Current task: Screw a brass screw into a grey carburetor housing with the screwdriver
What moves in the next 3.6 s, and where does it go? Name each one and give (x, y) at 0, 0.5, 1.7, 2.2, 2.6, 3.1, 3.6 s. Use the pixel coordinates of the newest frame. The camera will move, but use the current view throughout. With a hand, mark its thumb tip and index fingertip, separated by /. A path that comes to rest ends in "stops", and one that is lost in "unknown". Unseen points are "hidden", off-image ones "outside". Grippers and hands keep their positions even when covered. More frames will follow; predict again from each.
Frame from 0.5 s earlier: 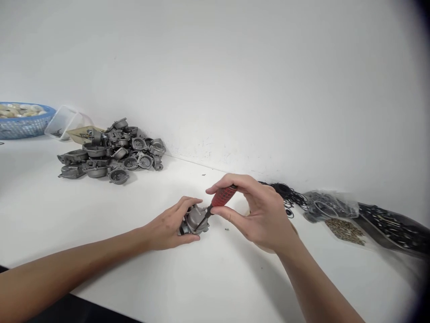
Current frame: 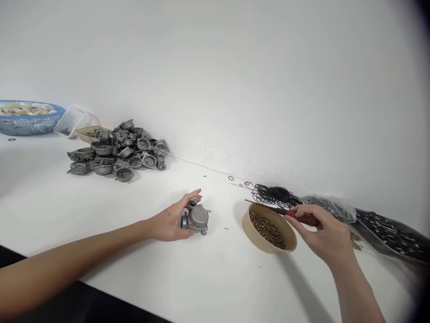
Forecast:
red-handled screwdriver: (279, 211) (278, 223) (281, 225) stops
grey carburetor housing: (196, 218) (196, 219) (354, 233) (334, 238) (332, 240) (329, 242) (329, 242)
left hand: (191, 232)/(201, 198) (190, 234)/(197, 195) (194, 217)/(193, 224) (193, 215)/(192, 225) (195, 222)/(194, 231) (199, 232)/(199, 241) (192, 252)/(177, 254)
right hand: (288, 217)/(296, 219) (281, 224)/(281, 221) (326, 223)/(363, 221) (321, 229)/(339, 229) unknown

